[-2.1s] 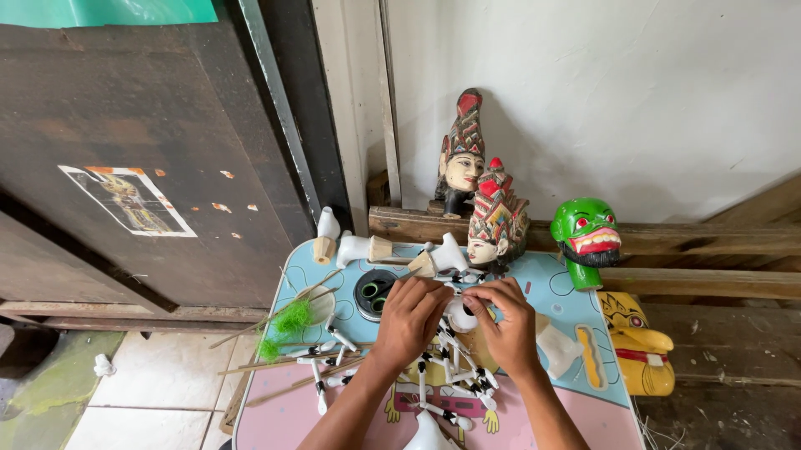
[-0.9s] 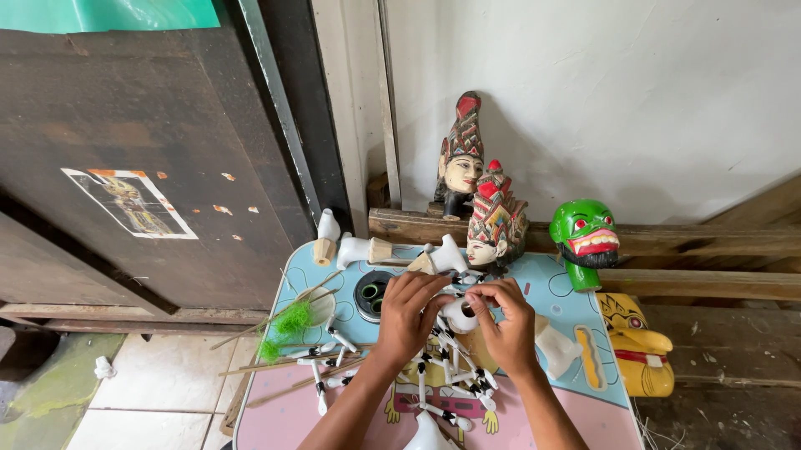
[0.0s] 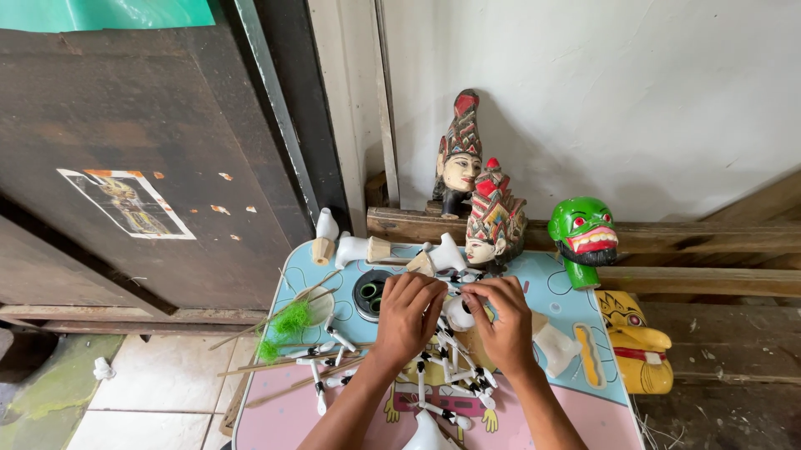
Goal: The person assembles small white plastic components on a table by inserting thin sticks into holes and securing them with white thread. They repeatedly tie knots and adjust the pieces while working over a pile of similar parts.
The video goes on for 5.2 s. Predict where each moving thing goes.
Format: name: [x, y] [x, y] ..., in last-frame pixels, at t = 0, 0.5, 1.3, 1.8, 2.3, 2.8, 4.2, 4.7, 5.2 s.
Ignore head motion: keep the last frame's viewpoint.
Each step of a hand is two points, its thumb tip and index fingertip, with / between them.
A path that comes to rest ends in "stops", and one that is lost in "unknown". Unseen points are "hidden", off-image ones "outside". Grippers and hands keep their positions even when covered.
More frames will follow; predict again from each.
left hand: [445, 293]/[445, 286] [455, 301]/[440, 266] [445, 293]/[440, 270] [441, 300]/[449, 292] [451, 301]/[454, 286] [448, 297]/[450, 287] [458, 291]/[456, 288] [455, 291]/[456, 293] [461, 298]/[455, 285]
right hand: [463, 298]/[463, 290] [463, 298]/[463, 290] [463, 298]/[462, 290] [457, 304]/[466, 272] [458, 300]/[458, 290] [459, 300]/[458, 288] [463, 291]/[460, 286] [459, 295]/[454, 290] [467, 291]/[463, 289]

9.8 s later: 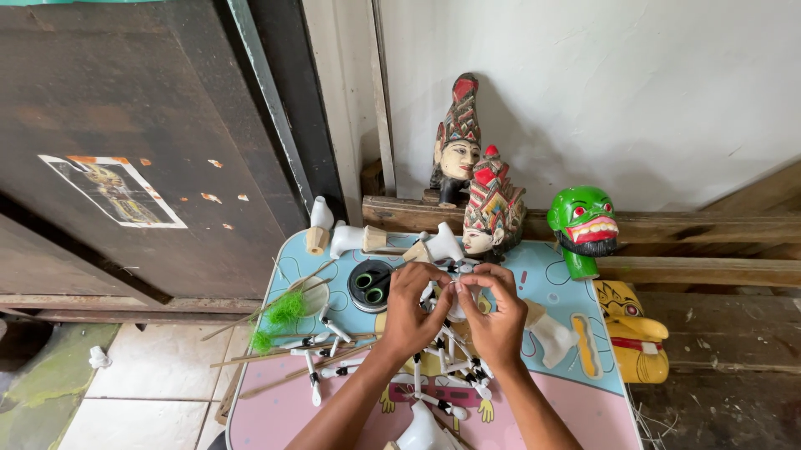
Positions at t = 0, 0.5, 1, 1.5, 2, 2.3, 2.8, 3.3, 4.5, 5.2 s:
left hand: [452, 284]/[449, 287] [451, 284]/[450, 287] [446, 280]/[449, 283] [448, 279]/[448, 280] [450, 283]/[452, 279] [449, 282]/[453, 277] [445, 282]/[445, 286] [450, 284]/[452, 285] [442, 275]/[442, 275] [429, 280]/[430, 262]

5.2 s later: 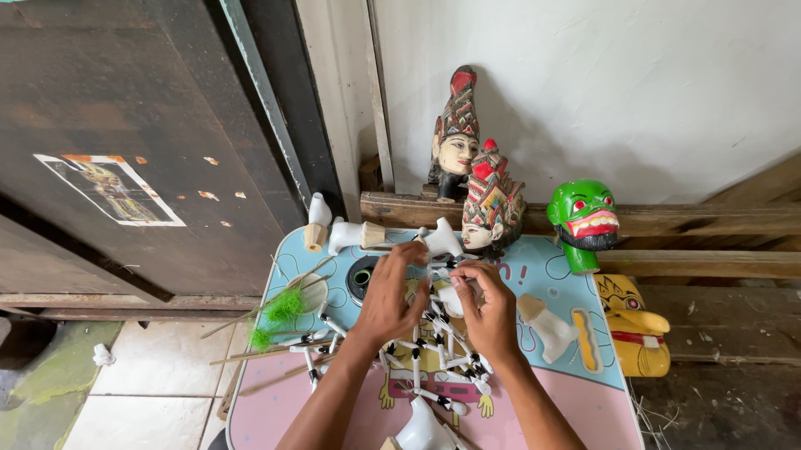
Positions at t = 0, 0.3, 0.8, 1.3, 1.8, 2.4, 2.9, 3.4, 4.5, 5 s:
white puppet torso: [453, 301] [454, 299] [456, 294] [456, 285] [470, 279] [475, 274] [471, 274] [470, 273] [475, 271] [473, 284]
left hand: [428, 275]/[429, 258] [444, 294]/[432, 285] [439, 285]/[435, 288] [430, 279]/[425, 285] [398, 257]/[393, 268] [431, 277]/[426, 285] [439, 282]/[433, 287] [438, 282]/[434, 285] [437, 279]/[441, 277] [439, 292]/[433, 286]
right hand: [455, 278]/[450, 276] [457, 277]/[455, 272] [474, 272]/[460, 269] [440, 287]/[472, 251] [453, 281]/[489, 243] [465, 275]/[449, 260] [455, 285]/[446, 263] [441, 290]/[442, 285] [449, 281]/[446, 277] [456, 276]/[454, 275]

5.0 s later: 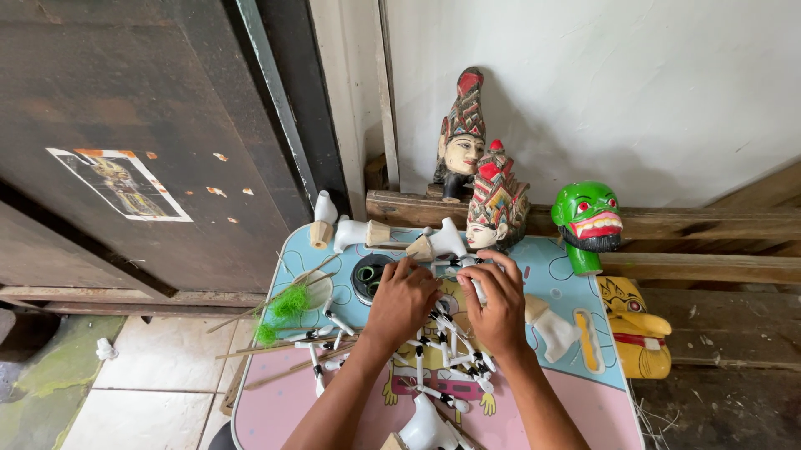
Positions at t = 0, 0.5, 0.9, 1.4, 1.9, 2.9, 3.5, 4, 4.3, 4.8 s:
left hand: [442, 291]/[437, 285] [447, 306]/[429, 310] [441, 330]/[441, 323] [430, 314]/[442, 311] [435, 279]/[444, 266] [437, 293]/[437, 282] [433, 276]/[436, 266] [439, 287]/[447, 283] [450, 291]/[450, 284] [455, 282]/[452, 272]

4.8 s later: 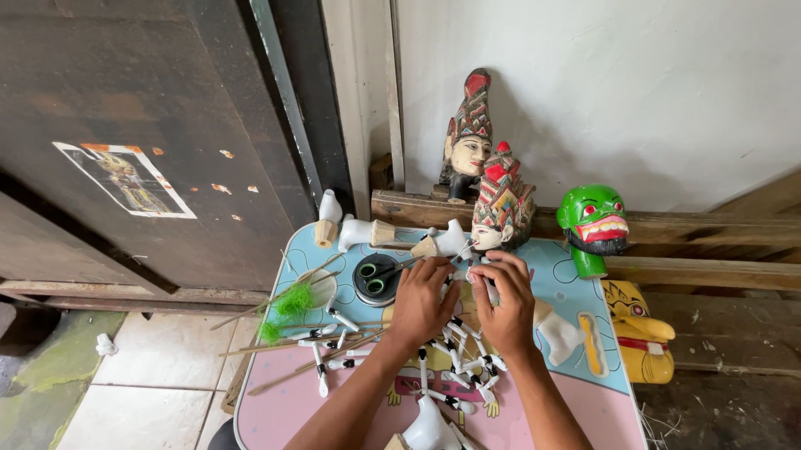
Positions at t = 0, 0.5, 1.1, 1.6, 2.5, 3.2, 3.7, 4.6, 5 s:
white puppet arm with black bands: [446, 290] [427, 268] [432, 271] [440, 276] [449, 309] hidden hidden hidden hidden
left hand: [460, 283]/[457, 273] [425, 258]/[428, 247] [420, 257]/[436, 245] [445, 268]/[445, 257] [458, 310]/[451, 305] [445, 310]/[449, 309] [437, 335]/[440, 331] [446, 328]/[458, 321] [444, 326]/[448, 313]

